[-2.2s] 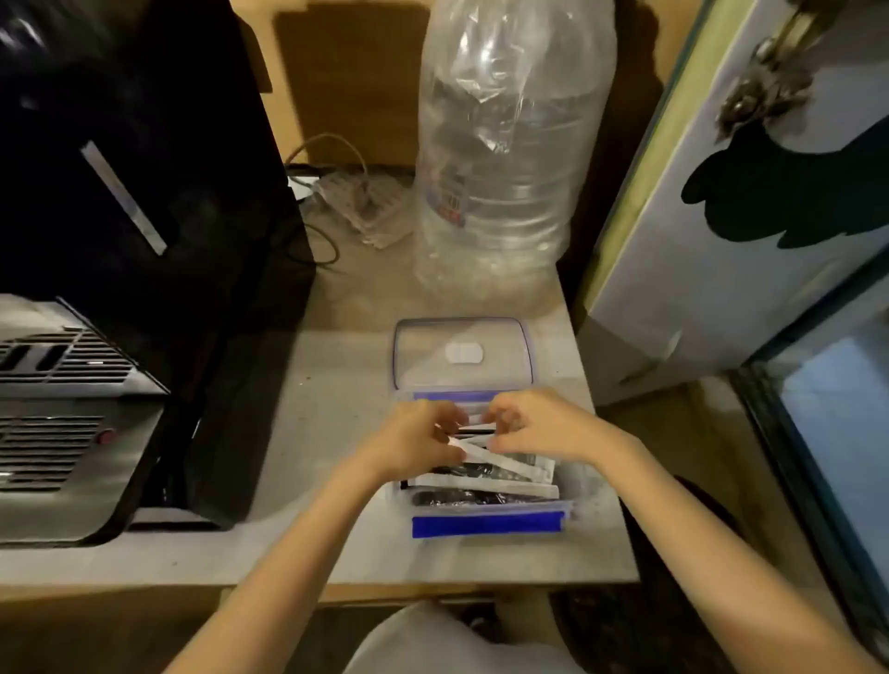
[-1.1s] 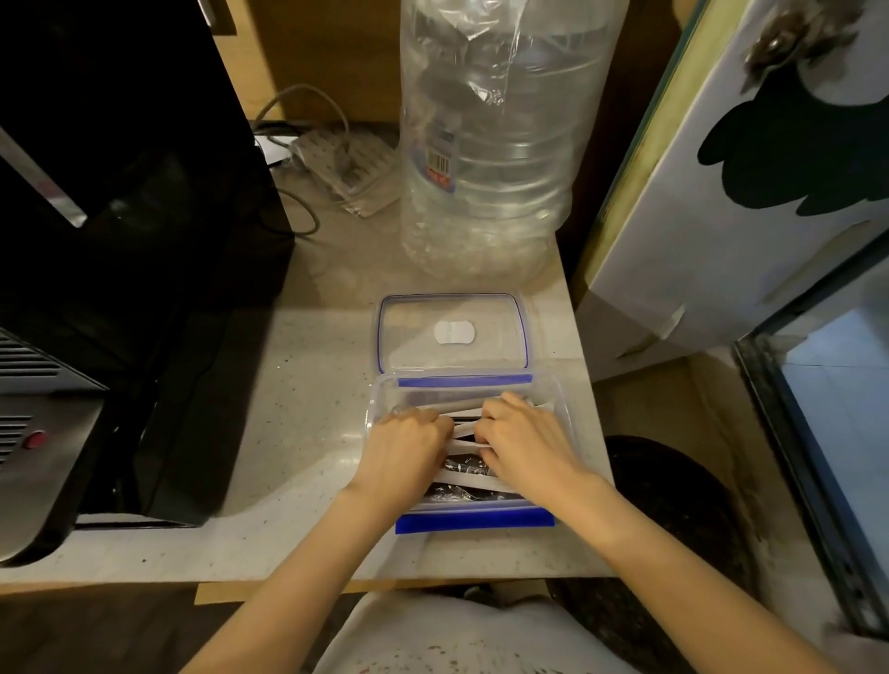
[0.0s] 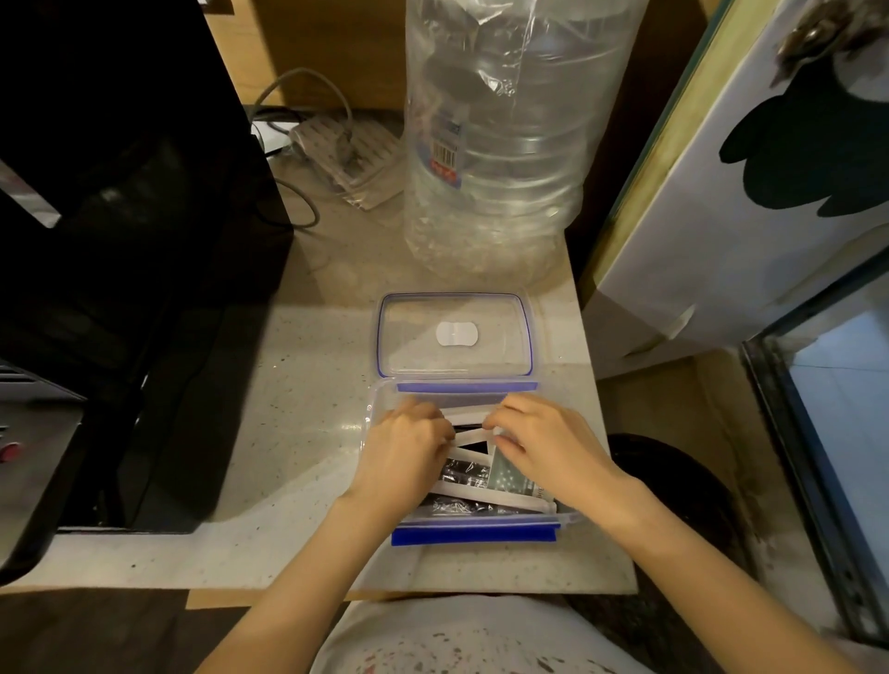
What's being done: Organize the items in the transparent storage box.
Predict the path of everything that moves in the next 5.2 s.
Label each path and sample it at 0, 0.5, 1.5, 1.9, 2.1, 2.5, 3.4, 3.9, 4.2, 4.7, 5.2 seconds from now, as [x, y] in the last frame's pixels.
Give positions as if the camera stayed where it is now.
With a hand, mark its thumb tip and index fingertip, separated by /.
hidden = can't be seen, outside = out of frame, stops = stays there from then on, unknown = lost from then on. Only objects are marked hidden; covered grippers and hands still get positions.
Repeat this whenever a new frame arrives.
single white paper-wrapped stick: [481, 495] [481, 495] [481, 495] [467, 499] [468, 498] [477, 461] hidden hidden hidden hidden hidden
green and white sachet: [513, 472] [513, 472] [513, 472] [513, 472] [513, 472] [513, 472] [513, 472] [513, 472] [513, 472] [533, 471] [548, 441]
green and white sachet: hidden hidden hidden hidden hidden hidden hidden [511, 440] [511, 440] [498, 458] [458, 451]
left hand: [432, 464]/[443, 457] [435, 451]/[439, 453] [423, 439]/[433, 433] [433, 428]/[438, 427] [431, 428]/[436, 425] [440, 431]/[434, 426] [405, 445]/[422, 430] [452, 438]/[453, 432] [499, 431]/[493, 421] [501, 447]/[505, 443] [436, 427]/[449, 424]
right hand: [490, 439]/[479, 424] [491, 445]/[479, 423] [492, 419]/[480, 406] [467, 479]/[467, 462] [473, 496]/[474, 491] [497, 447]/[495, 448] [504, 452]/[490, 437] [507, 404]/[498, 398] [503, 479]/[522, 443] [526, 465]/[520, 448] [548, 436]/[549, 422]

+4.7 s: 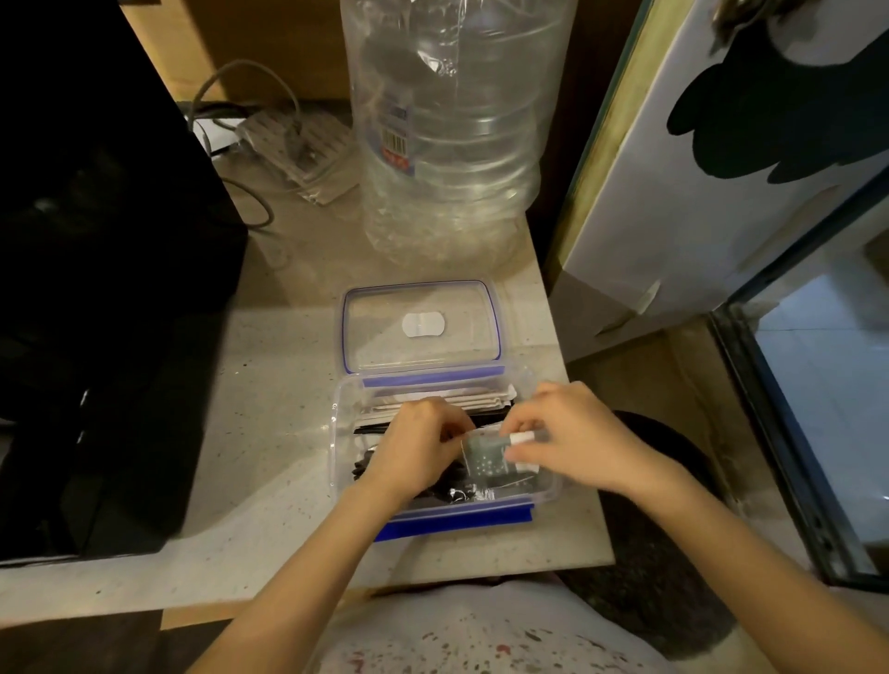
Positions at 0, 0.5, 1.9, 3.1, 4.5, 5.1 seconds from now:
green and white sachet: [499, 454] [512, 423] [498, 466] hidden hidden hidden
green and white sachet: [469, 445] [428, 441] hidden hidden hidden hidden
bundle of black straws: [382, 434] [382, 434] [382, 434] [435, 433] [429, 430] [429, 427]
black spoons in clear wrappers: [444, 488] [444, 488] [444, 488] [424, 480] [440, 487] [440, 487]
left hand: [472, 433]/[476, 429] [405, 419]/[418, 415] [478, 467]/[506, 435] [415, 446]/[424, 446] [413, 419]/[423, 410] [406, 481]/[408, 472]
right hand: [496, 449]/[489, 432] [517, 418]/[516, 404] [478, 402]/[468, 394] [466, 440]/[452, 434] [472, 429]/[458, 419] [477, 437]/[465, 428]

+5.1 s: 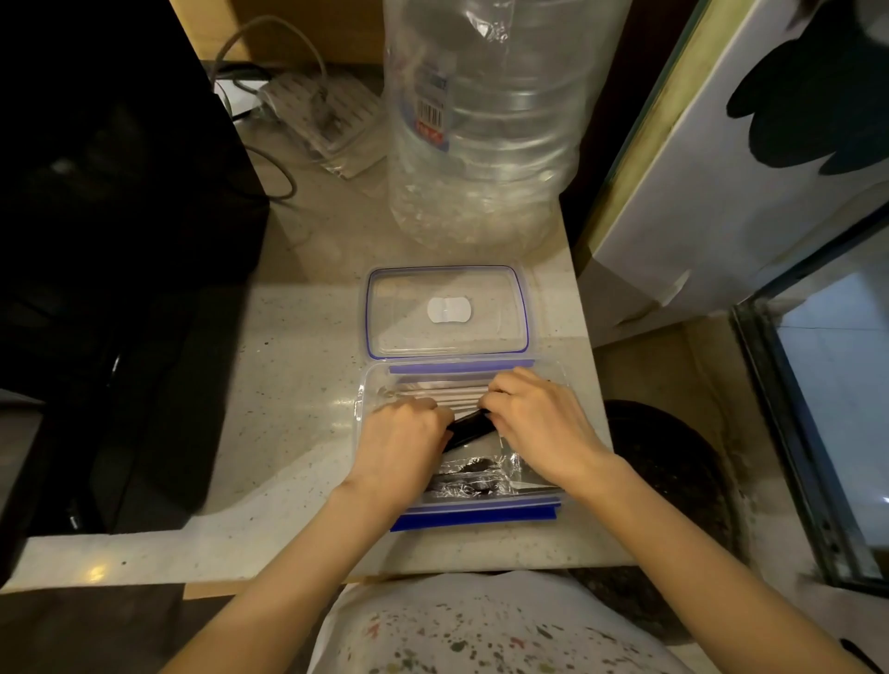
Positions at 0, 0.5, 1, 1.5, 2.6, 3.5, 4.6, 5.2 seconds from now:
black spoons in clear wrappers: [465, 478] [465, 478] [485, 478] [474, 481] [462, 480] [467, 481] [458, 477] [458, 477]
left hand: [429, 471]/[432, 463] [440, 424]/[443, 420] [496, 461]/[498, 436] [460, 460]/[466, 451] [493, 474]/[508, 450] [485, 467]/[494, 466] [430, 431]/[438, 429] [428, 431]/[440, 430]
right hand: [502, 430]/[491, 420] [525, 383]/[510, 375] [508, 459]/[514, 415] [518, 442]/[507, 417] [516, 477]/[501, 420] [526, 474]/[505, 415] [478, 431]/[468, 412] [482, 426]/[476, 416]

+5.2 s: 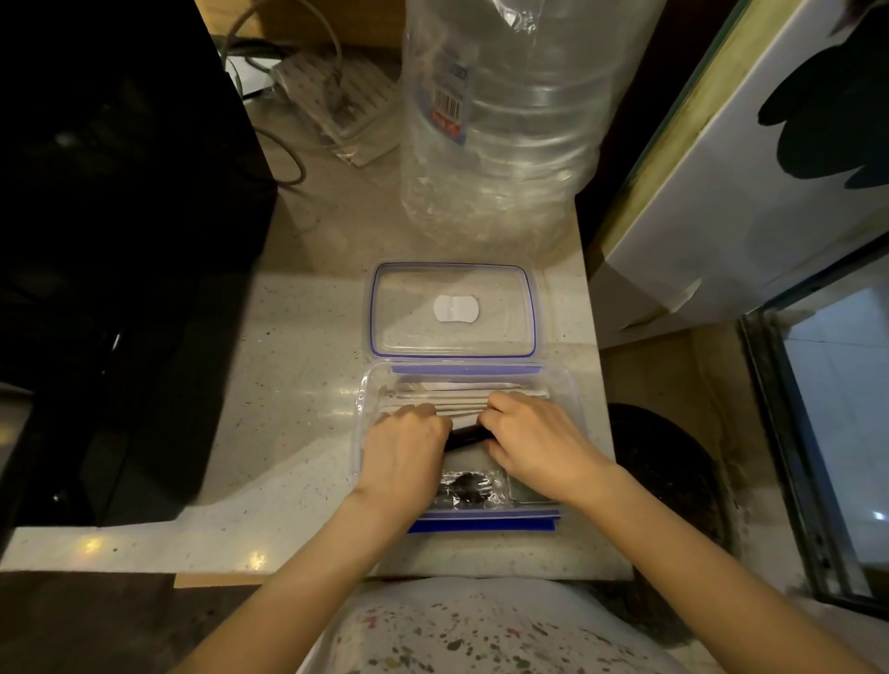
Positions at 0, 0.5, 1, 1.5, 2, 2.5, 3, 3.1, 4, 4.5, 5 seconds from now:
left hand: [428, 433]/[441, 432] [429, 444]/[438, 442] [414, 485]/[426, 478] [429, 437]/[437, 439] [415, 431]/[431, 412] [418, 397]/[431, 393] [408, 395]/[414, 396] [403, 394]/[412, 395] [405, 452]/[422, 425] [401, 442]/[413, 431] [403, 450]/[415, 429]
right hand: [483, 431]/[477, 419] [493, 426]/[486, 422] [488, 431]/[483, 422] [490, 421]/[487, 417] [480, 410]/[475, 394] [509, 455]/[492, 432] [521, 405]/[510, 381] [519, 404]/[508, 379] [513, 406]/[516, 372] [514, 389]/[506, 388] [503, 399]/[502, 398]

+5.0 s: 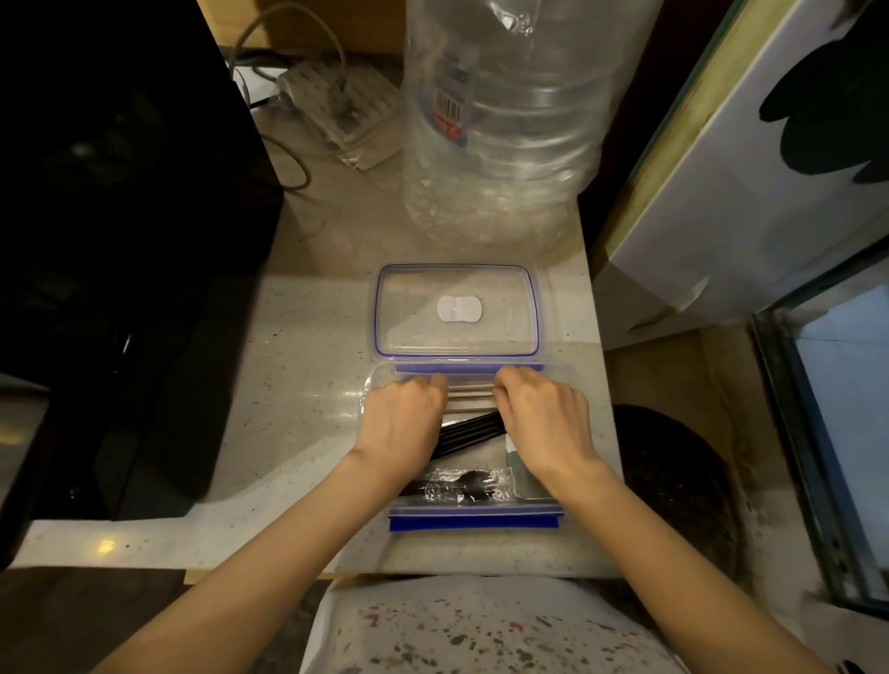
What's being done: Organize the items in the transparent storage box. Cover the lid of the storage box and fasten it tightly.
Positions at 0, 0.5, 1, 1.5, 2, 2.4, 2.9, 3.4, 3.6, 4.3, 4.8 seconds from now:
transparent lid with blue seal: [458, 310] [458, 310] [458, 310] [458, 310] [458, 310] [458, 310] [458, 310] [458, 310] [457, 310] [470, 252] [476, 381]
left hand: [407, 448]/[420, 427] [417, 425]/[421, 422] [436, 419]/[433, 416] [414, 430]/[426, 427] [409, 444]/[414, 442] [422, 448]/[422, 444] [465, 418]/[466, 409] [381, 310]/[365, 296] [369, 319]/[356, 306] [350, 276]/[343, 261] [378, 389]/[367, 357]
right hand: [506, 398]/[505, 396] [502, 394]/[495, 392] [517, 401]/[504, 390] [481, 433]/[469, 420] [462, 485]/[457, 460] [530, 421]/[514, 406] [539, 475]/[544, 451] [535, 299]/[535, 285] [537, 301]/[550, 305] [608, 268]/[587, 264] [569, 380]/[588, 359]

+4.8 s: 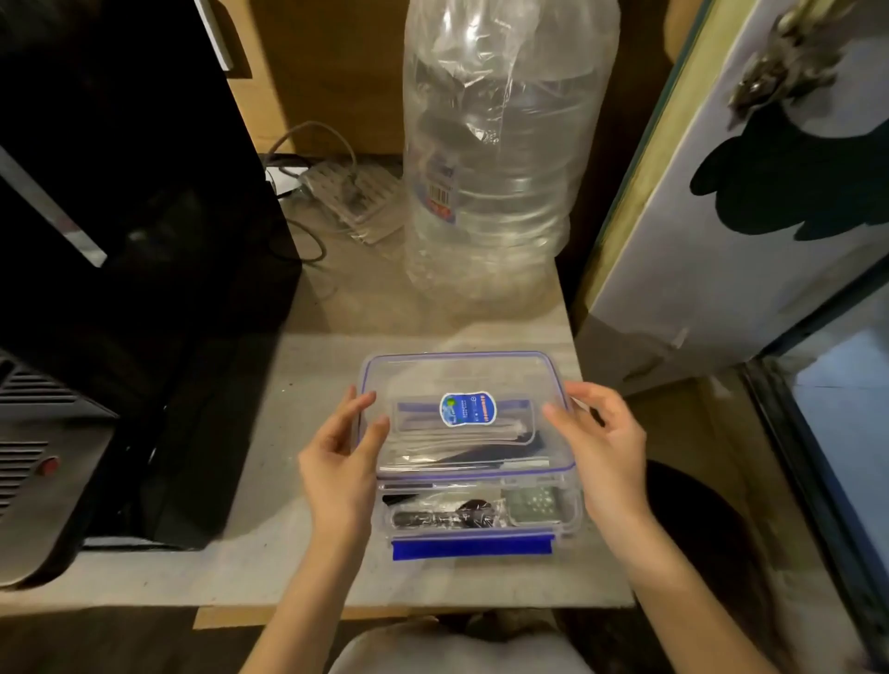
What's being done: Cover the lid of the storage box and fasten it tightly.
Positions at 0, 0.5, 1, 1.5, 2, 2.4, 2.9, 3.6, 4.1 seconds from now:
transparent lid with blue seal: [467, 411] [472, 462] stops
left hand: [382, 421]/[372, 392] [384, 470]/[385, 445] [386, 471]/[378, 441] [459, 576]/[458, 494] [436, 583]/[454, 495] [447, 557]/[450, 495] [456, 482]/[450, 452] [448, 403]/[417, 380] [446, 401]/[428, 386]
right hand: [547, 408]/[562, 389] [555, 456]/[568, 433] [556, 455]/[567, 430] [495, 573]/[493, 497] [501, 577]/[489, 497] [508, 549]/[491, 493] [510, 476]/[500, 463] [490, 404]/[500, 376] [491, 399]/[490, 381]

